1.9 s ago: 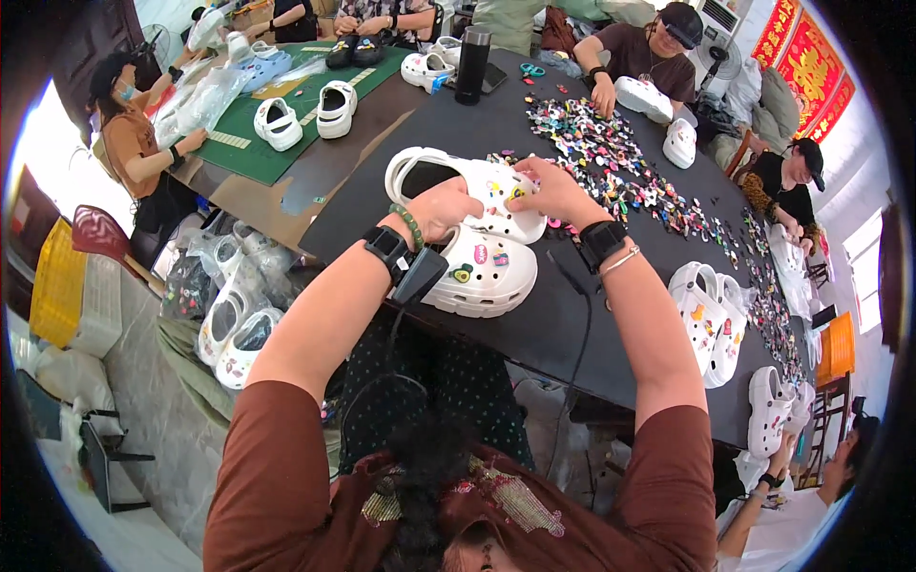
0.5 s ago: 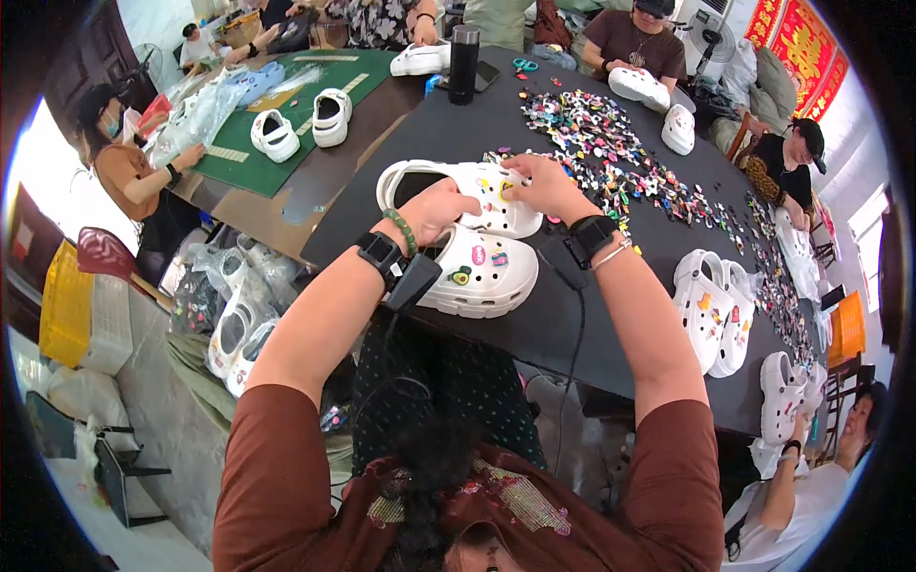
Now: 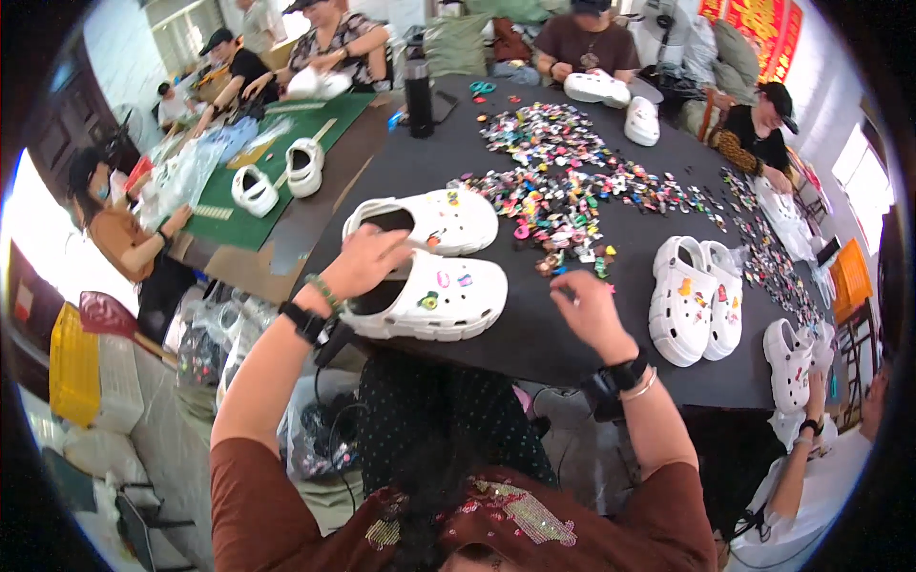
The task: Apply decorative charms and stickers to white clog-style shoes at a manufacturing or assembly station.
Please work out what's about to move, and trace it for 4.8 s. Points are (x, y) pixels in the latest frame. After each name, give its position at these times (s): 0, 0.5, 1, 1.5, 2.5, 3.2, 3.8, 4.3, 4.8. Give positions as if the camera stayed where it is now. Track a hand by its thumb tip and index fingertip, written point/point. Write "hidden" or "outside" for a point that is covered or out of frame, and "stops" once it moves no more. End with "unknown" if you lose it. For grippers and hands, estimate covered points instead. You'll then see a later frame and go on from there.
white clog with small colorful charms: (426, 222) (423, 220) (394, 233) (293, 154) (321, 133) (324, 140) stops
white clog with avocado charm: (426, 299) (425, 295) (412, 288) (333, 178) (359, 146) stops
left hand: (410, 259)/(410, 240) (385, 277)/(375, 246) (389, 273)/(373, 266) (307, 181)/(291, 186) (344, 163)/(340, 151) (209, 257)/(203, 245) (256, 385)/(236, 370) (255, 357)/(245, 343) (267, 288)/(260, 278)
right hand: (558, 294)/(559, 285) (563, 322)/(563, 317) (571, 324)/(571, 321) (569, 332)/(570, 325) (572, 339)/(571, 329) (580, 322)/(579, 315) (577, 320)/(576, 315) (554, 326)/(560, 321) (555, 324)/(561, 320)

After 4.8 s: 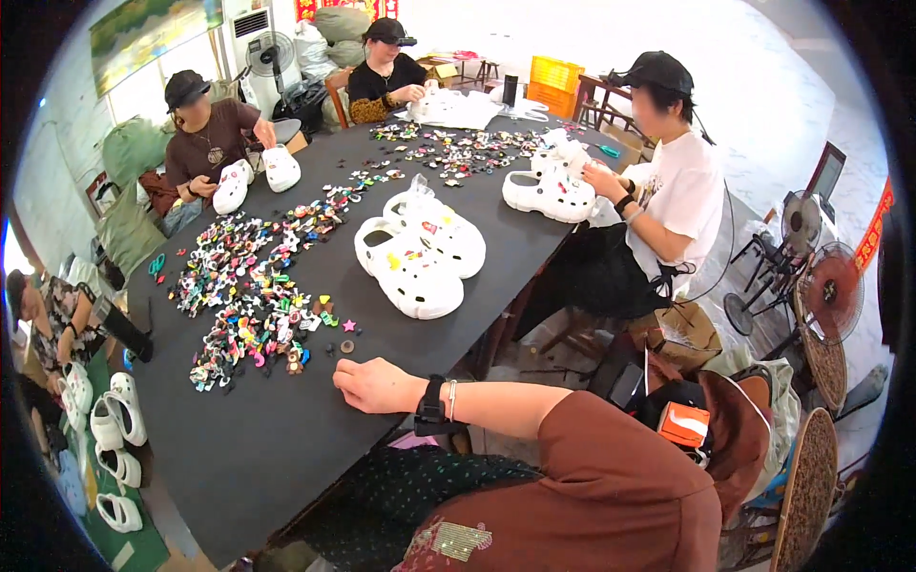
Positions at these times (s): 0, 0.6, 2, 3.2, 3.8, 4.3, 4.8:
white clog with red and orange charms: hidden hidden (233, 489) (242, 471) (239, 472) (280, 478) (318, 482)
white clog with pink and yellow charms: hidden hidden (219, 426) (214, 416) (213, 412) (221, 423) (257, 428)
clear plastic bag: hidden hidden (278, 447) (256, 445) (238, 439) (258, 438) (264, 477)
right hand: (347, 393)/(346, 385) (349, 395)/(349, 386) (363, 397)/(361, 391) (259, 435)/(242, 405) (249, 445)/(240, 412) (288, 424)/(283, 417) (344, 428)/(335, 418)

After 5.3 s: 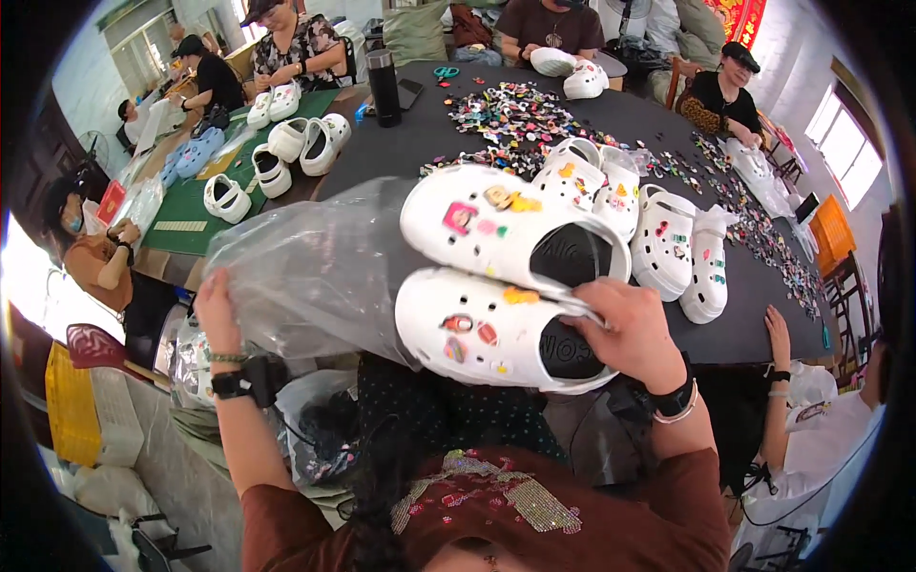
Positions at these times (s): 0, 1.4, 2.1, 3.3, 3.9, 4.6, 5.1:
white clog with red and orange charms: (498, 332) (396, 243) stops
white clog with pink and yellow charms: (511, 229) (439, 201) (446, 209) stops
clear plastic bag: (315, 275) (240, 306) (382, 339) (430, 330) (364, 318) (416, 358) (408, 341)
left hand: (222, 270)/(226, 270) (167, 430)/(159, 390) (381, 393)/(379, 382) (429, 362)/(453, 332) (365, 341)/(381, 314) (398, 395)/(382, 317) (387, 379)/(405, 342)
right hand: (574, 318)/(580, 302) (432, 253)/(446, 225) (413, 434)/(386, 348) (467, 382)/(460, 365) (439, 424)/(399, 383) (455, 375)/(450, 365) (432, 388)/(414, 378)

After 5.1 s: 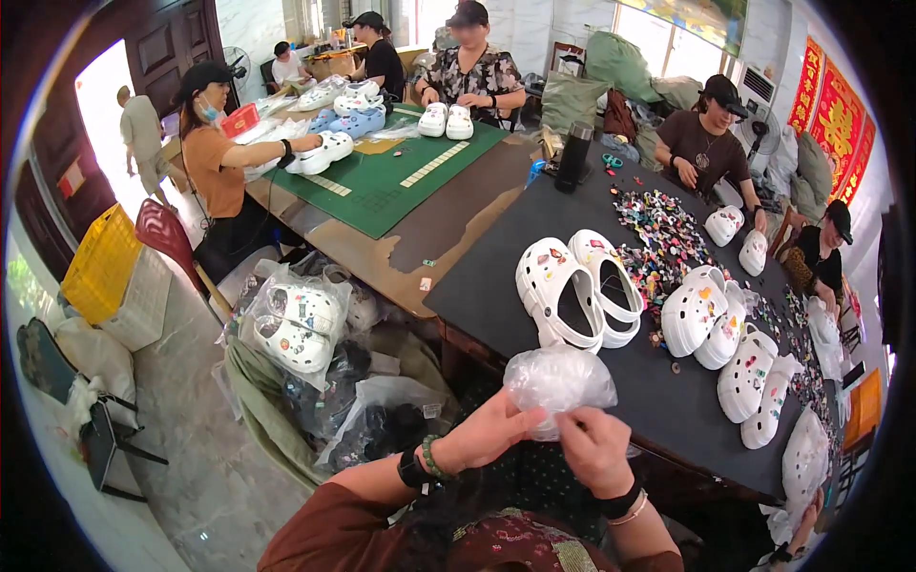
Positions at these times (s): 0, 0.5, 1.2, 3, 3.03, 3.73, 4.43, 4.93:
clear plastic bag: (560, 386) (508, 365) (442, 236) (391, 165) stops
left hand: (539, 412)/(553, 385) (489, 365)/(495, 356) (423, 247)/(424, 232) (727, 525)/(774, 538) (725, 530)/(771, 543) (707, 541)/(722, 540) (591, 358)/(622, 301) (591, 338)/(607, 319)
right hand: (567, 432)/(560, 418) (627, 394)/(624, 388) (633, 384)/(633, 376) (627, 378)/(628, 375) (627, 378)/(628, 375) (628, 379)/(628, 376) (685, 300)/(713, 272) (707, 305)/(716, 301)

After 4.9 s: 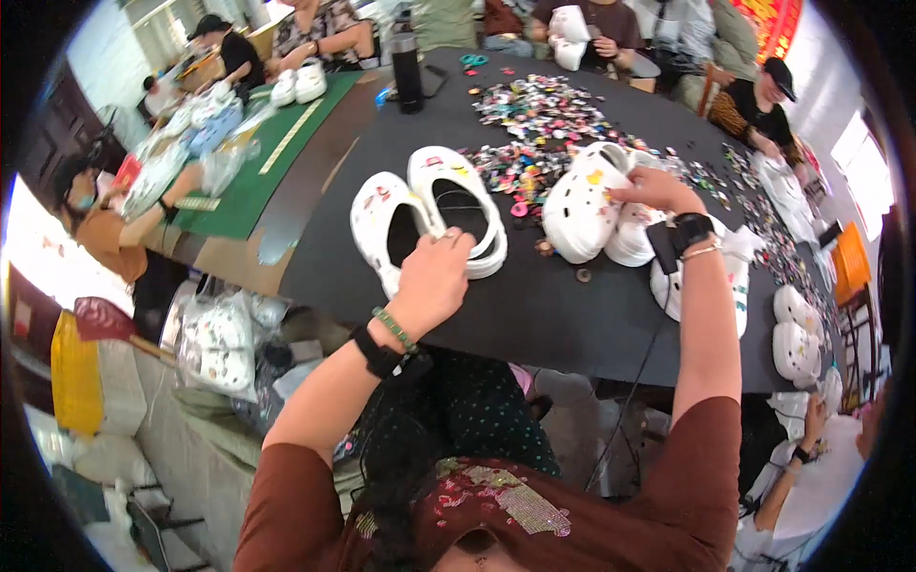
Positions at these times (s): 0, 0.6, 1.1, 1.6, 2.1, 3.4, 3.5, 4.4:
white clog with red and orange charms: (391, 229) (374, 197) (364, 198) (356, 207) stops
white clog with pink and yellow charms: (458, 207) (442, 231) (393, 252) (386, 258) (402, 246) (400, 254) (401, 252) (387, 266)
white platform clog with orange charm: (587, 202) (596, 192) (594, 177) (586, 178) stops
left hand: (461, 276)/(469, 250) (381, 268)/(390, 262) (318, 261)/(327, 258) (274, 285)/(305, 264) (397, 247)/(380, 234) (421, 230)/(425, 223) (424, 234)/(429, 228) (416, 251)/(414, 242)
right hand: (614, 194)/(632, 185) (636, 184)/(649, 181) (635, 176)/(650, 176) (552, 207)/(556, 195) (490, 201)/(495, 188) (490, 202)/(494, 197) (491, 203)/(495, 197) (480, 198)/(483, 190)

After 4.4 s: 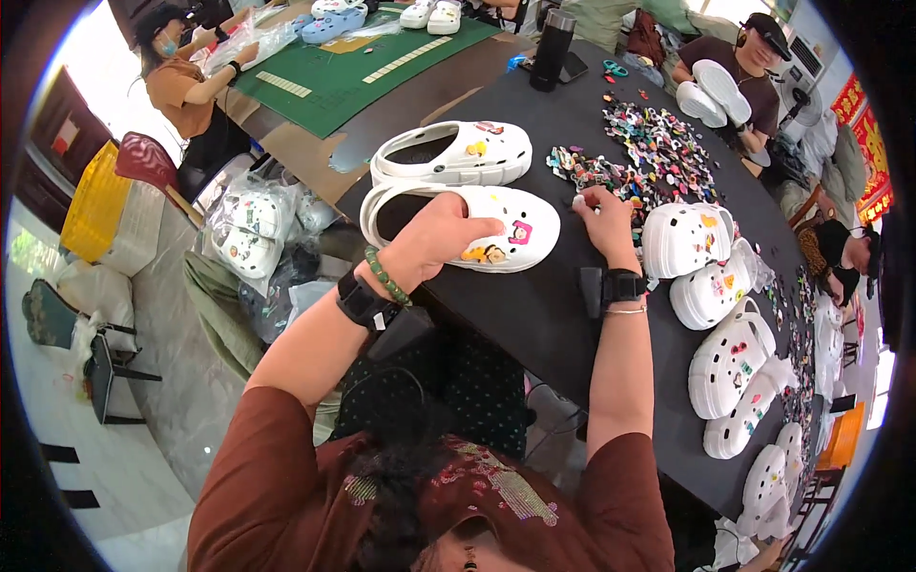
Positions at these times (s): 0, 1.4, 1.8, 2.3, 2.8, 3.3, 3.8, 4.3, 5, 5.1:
white clog with red and orange charms: (455, 153) (474, 155) (474, 153) (469, 153) (468, 153) (465, 150) (469, 149) (470, 150) (477, 154) (478, 154)
small white charm: (580, 202) (572, 180) (515, 161) (507, 153) (515, 146) hidden hidden hidden hidden hidden
left hand: (505, 228)/(504, 216) (485, 143)/(487, 142) (505, 156)/(502, 159) (499, 159)/(492, 158) (499, 165)/(492, 163) (499, 164)/(501, 159) (494, 163)/(492, 156) (495, 166)/(495, 160) (489, 132)/(447, 145) (488, 130)/(445, 143)
right hand: (578, 202)/(583, 197) (568, 182)/(572, 173) (517, 162)/(517, 153) (510, 163)/(509, 156) (511, 164)/(519, 137) (504, 163)/(509, 127) (505, 165)/(508, 132) (505, 162)/(512, 135) (620, 198)/(620, 194) (624, 202)/(623, 201)

